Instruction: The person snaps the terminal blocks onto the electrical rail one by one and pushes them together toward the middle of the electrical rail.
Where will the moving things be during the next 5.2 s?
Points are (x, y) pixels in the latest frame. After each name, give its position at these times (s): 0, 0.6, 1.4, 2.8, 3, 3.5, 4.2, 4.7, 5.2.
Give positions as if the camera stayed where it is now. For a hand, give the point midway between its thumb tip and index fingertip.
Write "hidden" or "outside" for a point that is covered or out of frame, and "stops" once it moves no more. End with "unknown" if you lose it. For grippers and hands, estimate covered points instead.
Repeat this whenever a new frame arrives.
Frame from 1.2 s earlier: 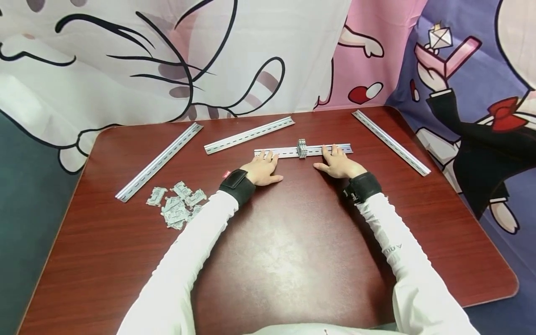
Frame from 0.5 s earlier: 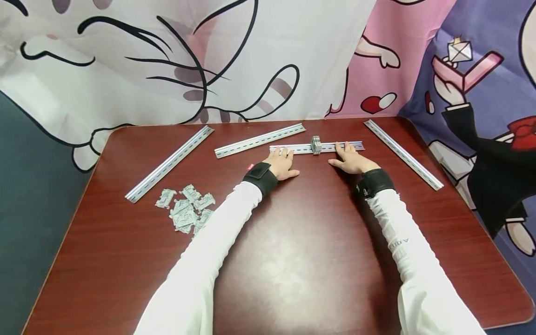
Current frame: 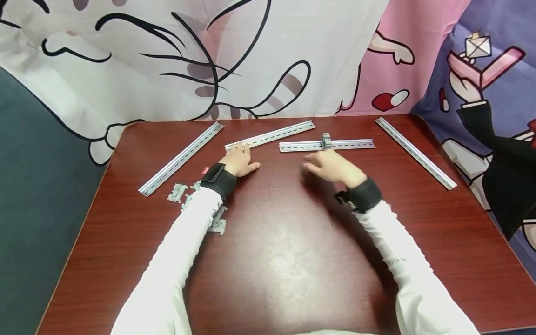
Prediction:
slotted metal rail: (271, 137) (256, 142) (227, 155) (274, 177) (286, 181) (296, 189) (300, 190) stops
left hand: (247, 154) (231, 165) (200, 187) (241, 188) (253, 194) (265, 207) (264, 209) (260, 215) (260, 219)
right hand: (298, 160) (252, 144) (237, 154) (288, 188) (301, 189) (316, 195) (316, 194) (272, 195) (208, 194)

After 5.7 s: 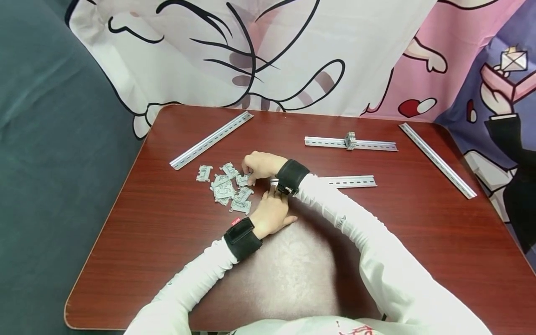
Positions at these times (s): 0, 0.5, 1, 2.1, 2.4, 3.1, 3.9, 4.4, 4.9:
gray terminal block: (244, 180) (272, 168) (290, 180) (286, 181) (285, 182) hidden hidden hidden (287, 182)
gray terminal block: hidden hidden hidden hidden hidden (222, 181) (220, 183) (241, 173) (297, 166)
right hand: (241, 180) (271, 168) (286, 183) (281, 188) (279, 187) (251, 173) (219, 192) (233, 173) (292, 166)

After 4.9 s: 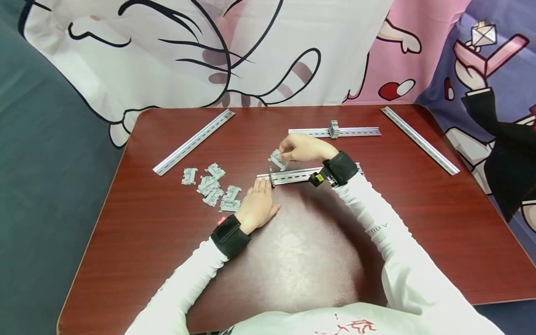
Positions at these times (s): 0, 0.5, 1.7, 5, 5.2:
gray terminal block: (279, 160) (293, 174) (289, 174) hidden (289, 176)
gray terminal block: (215, 171) (215, 171) (215, 171) (231, 149) (255, 145)
right hand: (275, 161) (290, 173) (285, 179) (227, 147) (250, 145)

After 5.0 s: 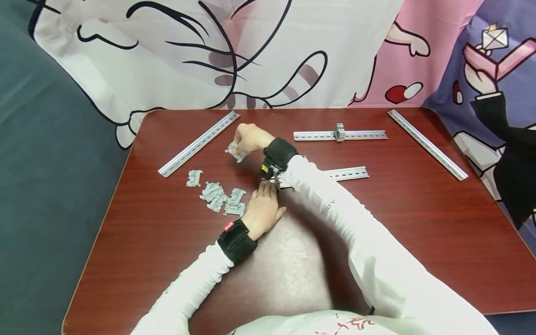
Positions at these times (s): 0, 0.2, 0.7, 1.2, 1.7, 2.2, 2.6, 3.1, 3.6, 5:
gray terminal block: (236, 152) (261, 147) (312, 155) (331, 173) (331, 174) (330, 173) (332, 174) (332, 174) (331, 174) hidden
right hand: (232, 150) (255, 148) (308, 154) (327, 171) (328, 171) (326, 173) (328, 166) (339, 165) (327, 177) (292, 178)

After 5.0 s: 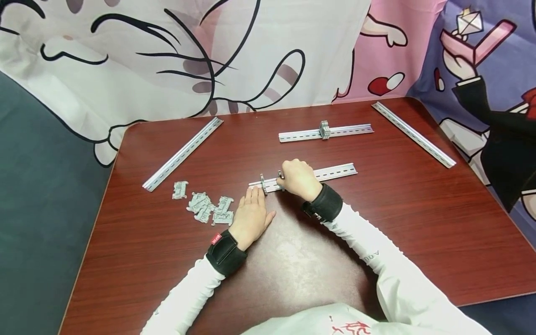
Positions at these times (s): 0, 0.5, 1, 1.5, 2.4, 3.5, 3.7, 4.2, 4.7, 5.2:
gray terminal block: (281, 178) (280, 177) (289, 176) (296, 174) (302, 173) (304, 173) stops
right hand: (276, 181) (274, 181) (285, 180) (293, 178) (300, 177) (302, 176) (303, 176) (301, 174) (257, 185) (260, 187)

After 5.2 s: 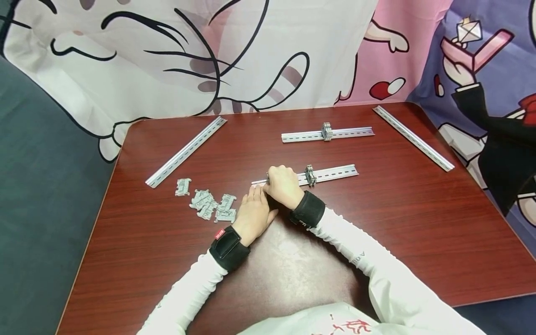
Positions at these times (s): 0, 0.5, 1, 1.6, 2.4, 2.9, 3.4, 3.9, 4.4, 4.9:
gray terminal block: (269, 180) (278, 178) (290, 176) (296, 175) (302, 174) (304, 174) (305, 174) (305, 174) (306, 176) (311, 171)
right hand: (263, 186) (274, 184) (286, 181) (293, 179) (300, 178) (302, 178) (303, 175) (304, 177) (319, 172) (333, 175)

